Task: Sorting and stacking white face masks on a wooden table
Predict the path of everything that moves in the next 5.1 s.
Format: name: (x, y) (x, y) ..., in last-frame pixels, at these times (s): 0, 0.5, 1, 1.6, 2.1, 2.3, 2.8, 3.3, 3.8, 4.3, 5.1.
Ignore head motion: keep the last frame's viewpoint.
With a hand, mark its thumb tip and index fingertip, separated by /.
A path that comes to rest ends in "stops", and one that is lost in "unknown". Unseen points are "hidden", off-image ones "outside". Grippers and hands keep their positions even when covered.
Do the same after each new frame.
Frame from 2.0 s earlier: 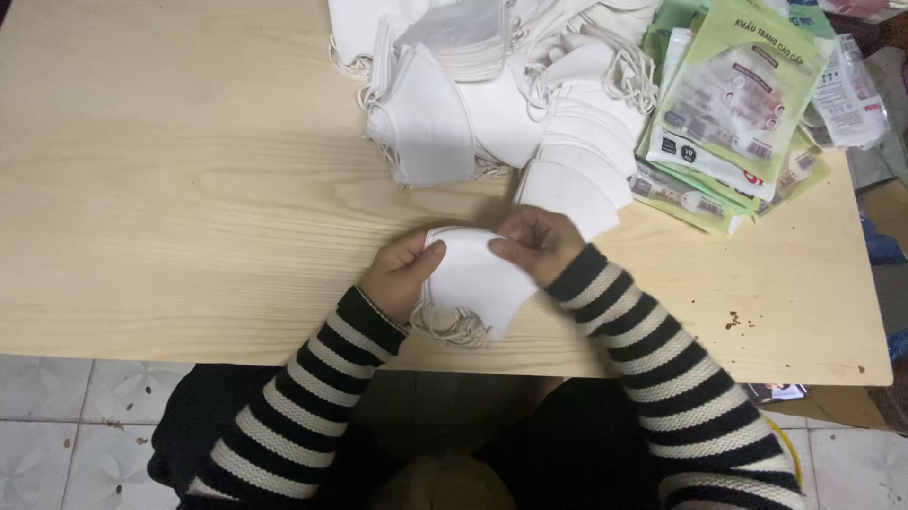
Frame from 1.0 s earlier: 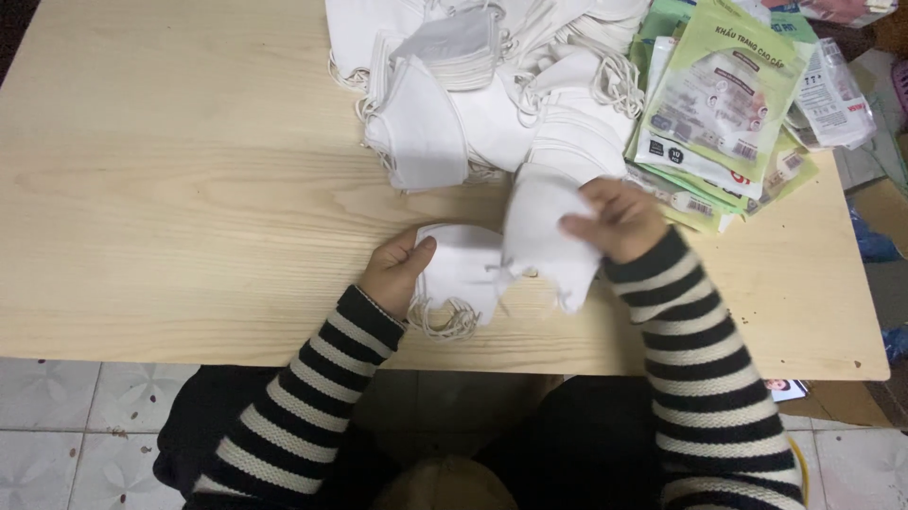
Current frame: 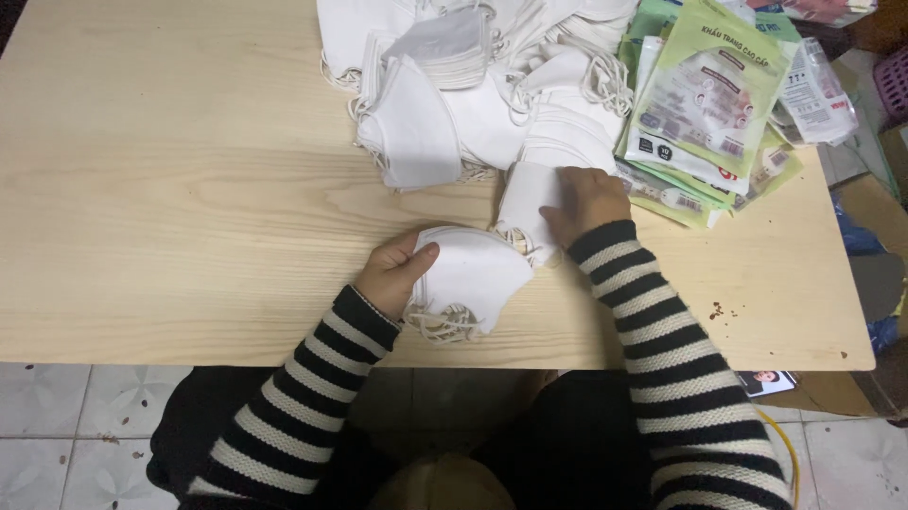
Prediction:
white face mask: (539, 207) (536, 211) (539, 207) (537, 208) (534, 246) (484, 270) (468, 276) hidden hidden hidden hidden
white face mask: hidden hidden hidden hidden hidden (551, 192) (551, 192) (540, 207) (545, 218) (489, 276) hidden
left hand: (438, 243)/(447, 226) (435, 241)/(445, 225) (434, 240)/(442, 225) (433, 241)/(443, 225) (432, 236)/(440, 223) (431, 236)/(440, 224) (443, 248)/(446, 227) (441, 248)/(446, 228) (436, 246)/(440, 227) (433, 243)/(439, 229) (427, 257)/(413, 202)
right hand: (549, 213)/(564, 171) (565, 191)/(570, 182) (579, 185)/(579, 179) (549, 207)/(559, 183) (538, 217)/(549, 195) (486, 250)/(494, 243) (476, 243)/(483, 235) (551, 208)/(563, 174) (565, 187)/(569, 178) (489, 246)/(495, 246) (561, 199)/(586, 153)

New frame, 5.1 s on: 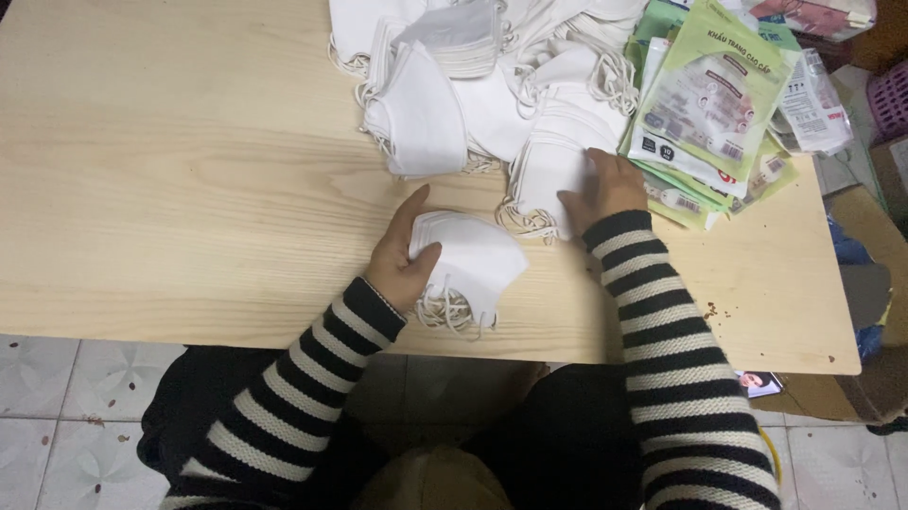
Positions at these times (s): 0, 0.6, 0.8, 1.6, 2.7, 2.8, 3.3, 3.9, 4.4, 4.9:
white face mask: (556, 184) (562, 184) (569, 194) (481, 261) hidden hidden hidden hidden hidden hidden
white face mask: hidden hidden hidden hidden hidden hidden (554, 184) (555, 186) (562, 174) (484, 269)
left hand: (431, 245)/(419, 190) (436, 246)/(453, 234) (437, 244)/(453, 233) (432, 228)/(442, 231) (412, 222)/(424, 214) (434, 220)/(445, 212) (444, 236)/(450, 225) (438, 236)/(449, 225) stops
right hand: (565, 195)/(590, 151) (590, 165)/(601, 152) (598, 163)/(613, 159) (500, 229)/(509, 221) (560, 183)/(578, 152) (561, 192)/(588, 147) (574, 183)/(593, 164) (592, 175)/(595, 178) (607, 150)/(619, 156) (499, 232)/(497, 221)

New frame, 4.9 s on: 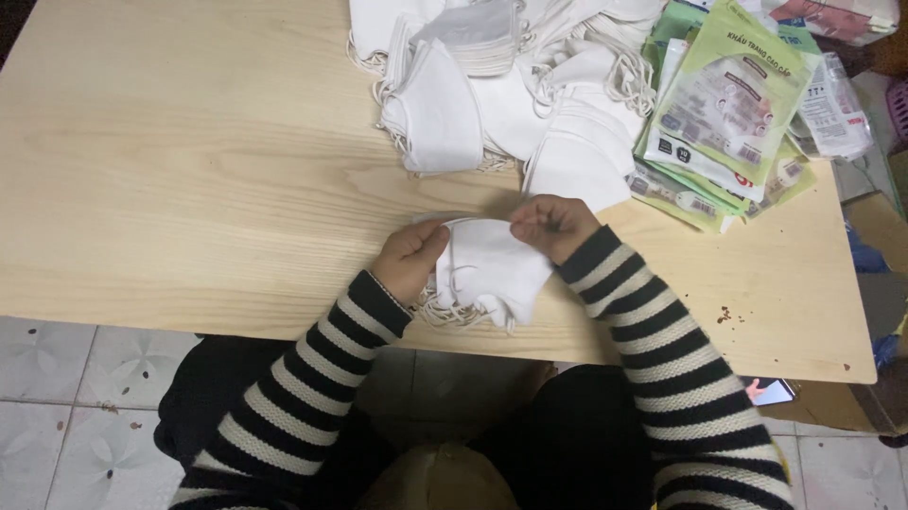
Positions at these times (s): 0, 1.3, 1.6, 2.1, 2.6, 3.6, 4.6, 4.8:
white face mask: (579, 174) (553, 230) (495, 267) hidden hidden hidden hidden hidden
white face mask: hidden hidden (570, 173) (570, 173) (569, 177) (501, 263) (495, 269) hidden
right hand: (512, 231)/(510, 219) (566, 196)/(575, 181) (510, 237)/(515, 228) (580, 180)/(596, 157) (603, 164)/(610, 154) (517, 235)/(526, 220) (516, 221)/(524, 212) (580, 172)/(581, 159)

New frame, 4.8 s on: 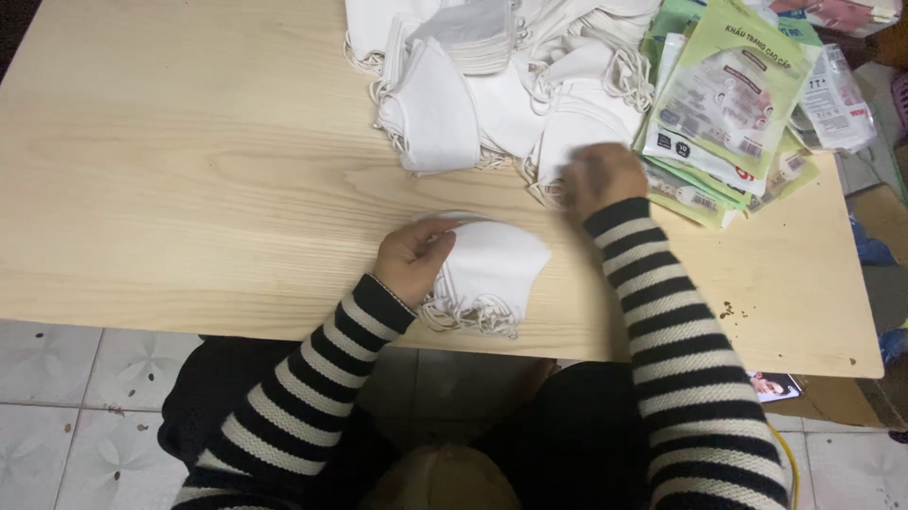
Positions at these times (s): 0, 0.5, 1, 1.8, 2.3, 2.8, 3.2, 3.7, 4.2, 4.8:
stack of white face masks: (485, 272) (488, 265) (476, 278) (480, 281) (547, 199) (570, 177) (569, 165) stops
white face mask: (576, 144) (575, 157) (516, 246) (414, 201) (414, 216) (459, 252) (457, 254) (450, 262) (386, 215) (265, 161)
white face mask: hidden hidden hidden hidden hidden (576, 184) (575, 183) (489, 254) (410, 211) (296, 159)
thick bundle of white face masks: (436, 112) (436, 112) (436, 112) (436, 112) (436, 112) (436, 112) (436, 112) (436, 112) (428, 110) (455, 105)
left hand: (451, 234)/(456, 219) (455, 230)/(456, 217) (444, 226)/(439, 186) (349, 178)/(336, 143) (356, 184)/(353, 159) (423, 219)/(429, 205) (429, 221)/(439, 204) (438, 220)/(449, 203) (364, 187)/(382, 178) (231, 150)/(244, 130)
right hand: (577, 169)/(577, 156) (601, 143)/(614, 133) (523, 222)/(531, 215) (469, 272)/(481, 206) (555, 204)/(588, 153) (577, 188)/(604, 147) (585, 179)/(604, 165) (477, 247)/(491, 227) (489, 146)/(442, 106) (507, 117)/(521, 75)

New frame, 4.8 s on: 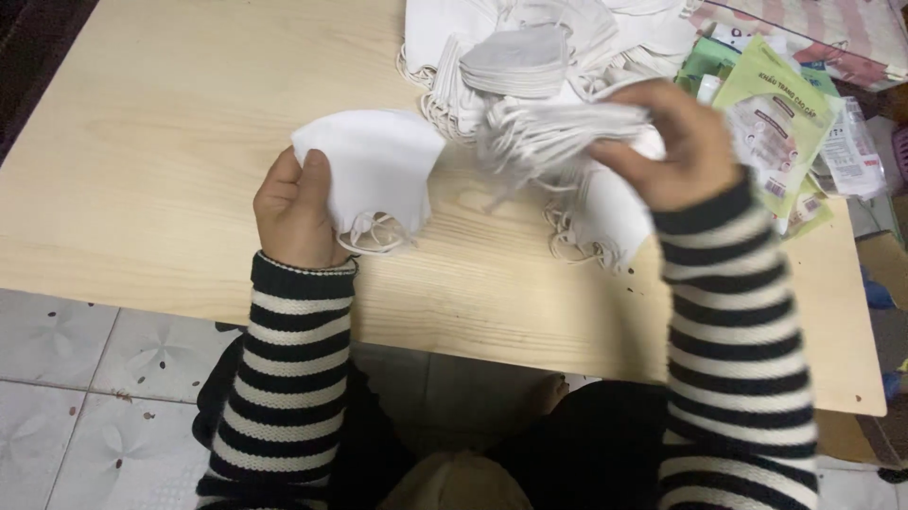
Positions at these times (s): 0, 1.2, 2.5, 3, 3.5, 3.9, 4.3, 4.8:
white face mask: (369, 170) (518, 282) (509, 305) (509, 299) (508, 306) (506, 299) (511, 301) (516, 288)
white face mask: (373, 167) (524, 279) hidden hidden hidden hidden hidden hidden
thick bundle of white face masks: (560, 135) (684, 250) stops
white face mask: hidden (628, 261) (532, 307) (526, 297) (533, 307) (530, 296) (526, 299) (531, 283)
left hand: (318, 154)/(329, 136) (499, 243)/(510, 228) (504, 258)/(520, 264) (506, 251)/(517, 258) (497, 254)/(514, 269) (496, 245)/(508, 256) (508, 246)/(524, 262) (495, 243)/(505, 225)
right hand: (585, 146)/(605, 109) (630, 230)/(632, 223) (529, 271)/(533, 260) (541, 257)/(544, 247) (530, 266)/(535, 260) (532, 261)/(540, 259) (518, 263)/(526, 257) (604, 241)/(618, 205)

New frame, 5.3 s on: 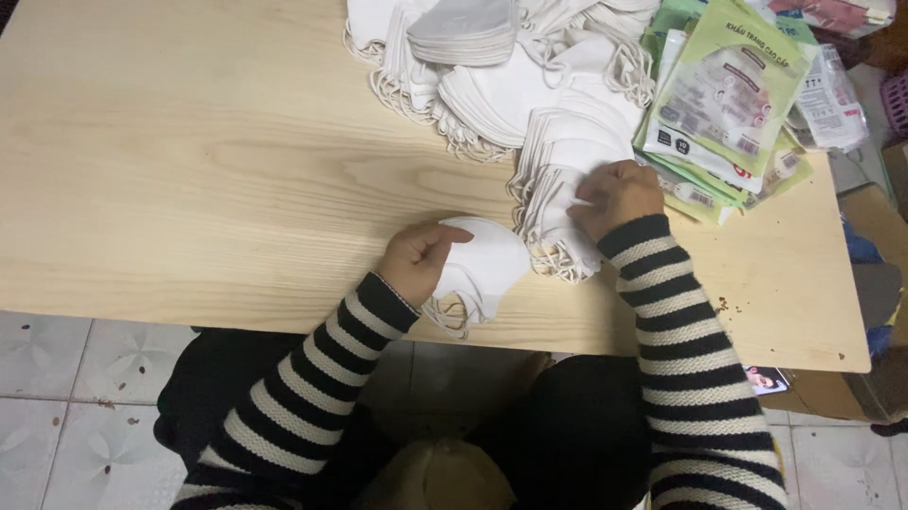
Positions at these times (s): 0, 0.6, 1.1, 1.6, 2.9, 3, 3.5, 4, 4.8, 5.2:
white face mask: (572, 217) (499, 277) (490, 265) hidden hidden hidden hidden hidden hidden hidden
white face mask: hidden hidden (573, 215) (570, 217) (500, 282) (498, 282) (488, 267) hidden hidden hidden
white face mask: hidden hidden hidden hidden hidden hidden (575, 217) (573, 217) (494, 274) (489, 263)
left hand: (446, 239)/(468, 236) (460, 234)/(470, 232) (458, 233)/(462, 229) (458, 230)/(463, 227) (461, 230)/(477, 239) (466, 230)/(479, 245) (459, 229)/(462, 226) (454, 226)/(458, 223) (471, 233)/(473, 228) (456, 226)/(460, 219)
right hand: (573, 213)/(584, 199) (487, 258)/(490, 236) (577, 208)/(589, 175) (577, 209)/(588, 187) (489, 257)/(501, 255) (481, 262)/(494, 257) (581, 203)/(594, 171) (593, 193)/(600, 183) (484, 243)/(495, 229) (579, 211)/(598, 178)

